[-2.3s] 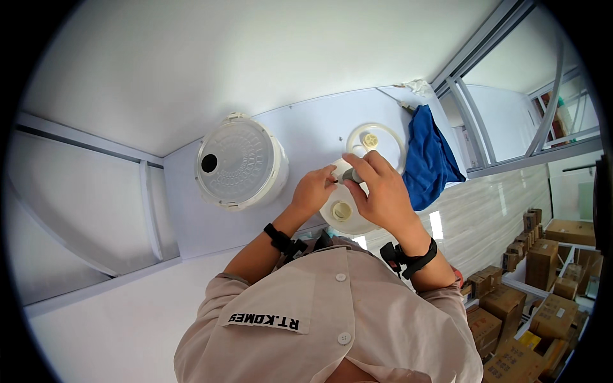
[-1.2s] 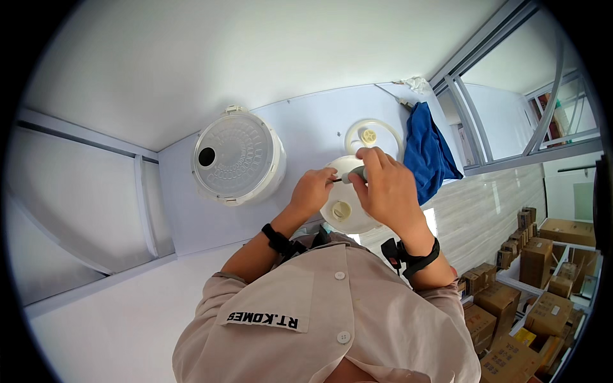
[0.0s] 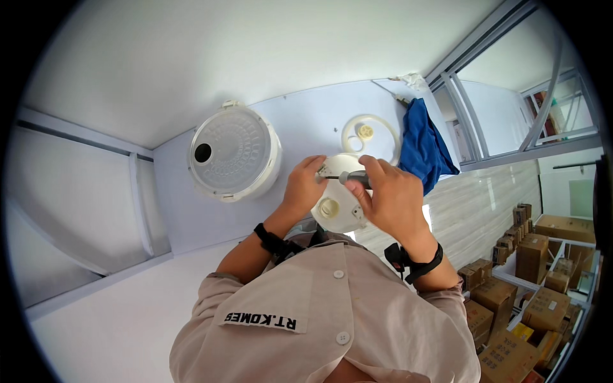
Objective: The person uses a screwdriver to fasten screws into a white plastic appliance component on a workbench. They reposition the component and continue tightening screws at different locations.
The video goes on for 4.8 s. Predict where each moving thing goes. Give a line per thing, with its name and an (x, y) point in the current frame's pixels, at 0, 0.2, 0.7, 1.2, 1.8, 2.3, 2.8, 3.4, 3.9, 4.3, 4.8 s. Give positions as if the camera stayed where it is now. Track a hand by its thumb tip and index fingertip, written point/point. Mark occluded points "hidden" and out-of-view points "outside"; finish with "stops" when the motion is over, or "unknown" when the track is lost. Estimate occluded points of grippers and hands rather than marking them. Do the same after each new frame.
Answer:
gray-handled screwdriver: (351, 178) (350, 179) (349, 179) (352, 178) (354, 170) (371, 159) (384, 174) (391, 170) (405, 155) (407, 153) (411, 152)
round white plastic appliance cover: (342, 193) (341, 192) (340, 192) (339, 189) (339, 191) (345, 186) (346, 186) (348, 181) stops
left hand: (325, 179)/(324, 157) (326, 178)/(322, 154) (324, 176)/(323, 155) (324, 174)/(323, 151) (327, 174)/(327, 152) (329, 171)/(324, 149) (329, 170)/(324, 149) (344, 145)/(330, 134) (349, 142)/(330, 134) (336, 133)/(329, 134) (324, 134)/(328, 129)
right hand: (355, 187)/(368, 171) (349, 191)/(360, 169) (350, 192)/(354, 163) (356, 189)/(363, 160) (358, 173)/(369, 164) (364, 162)/(383, 149) (386, 170)/(401, 166) (390, 170)/(404, 160) (405, 156)/(416, 144) (408, 154)/(416, 142) (411, 151)/(418, 140)

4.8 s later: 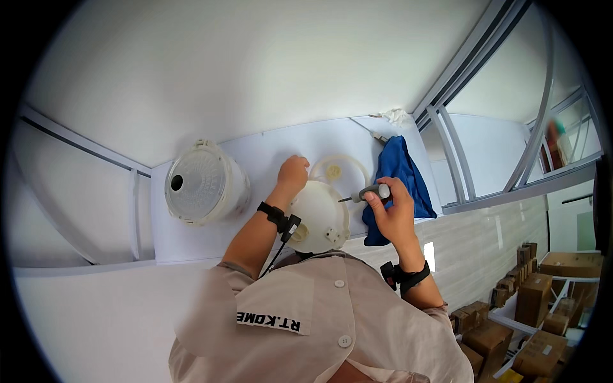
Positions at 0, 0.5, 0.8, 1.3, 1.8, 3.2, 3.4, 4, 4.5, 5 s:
gray-handled screwdriver: (366, 194) (364, 193) (357, 193) (330, 194) (325, 209) (336, 212) (330, 210) (310, 195) (306, 191) (299, 191)
left hand: (301, 171)/(306, 166) (297, 167)/(299, 166) (288, 177)/(289, 175) (282, 203)/(284, 200) (275, 198)/(280, 200) (286, 209)/(292, 202) (286, 214)/(294, 203) (290, 216)/(295, 201) (289, 217)/(295, 201) (289, 215)/(289, 193)
right hand: (365, 194)/(377, 182) (363, 194)/(374, 181) (355, 195)/(366, 179) (333, 198)/(346, 181) (346, 217)/(359, 202) (349, 216)/(367, 202) (340, 214)/(359, 198) (308, 198)/(326, 178) (303, 193)/(319, 172) (294, 193)/(304, 174)

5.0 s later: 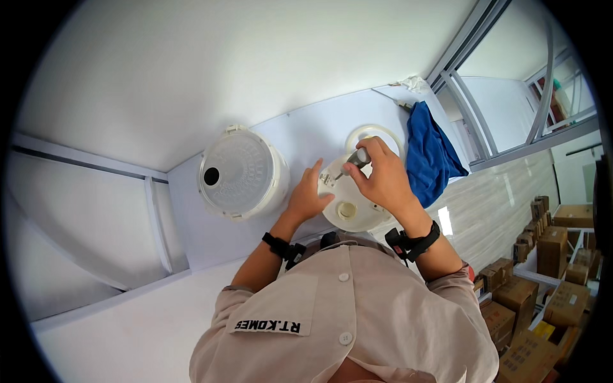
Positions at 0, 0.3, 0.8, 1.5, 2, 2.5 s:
gray-handled screwdriver: (353, 163) (355, 170) (352, 173) (342, 179) (340, 181) (347, 175)
left hand: (332, 193)/(327, 171) (335, 189)/(329, 186) (338, 191)/(328, 190) (331, 190)/(325, 190) (330, 192)/(323, 194) (331, 192)/(321, 195)
right hand: (348, 166)/(357, 145) (352, 173)/(362, 155) (354, 180)/(356, 155) (340, 180)/(345, 158) (336, 183)/(340, 160) (342, 183)/(346, 161)

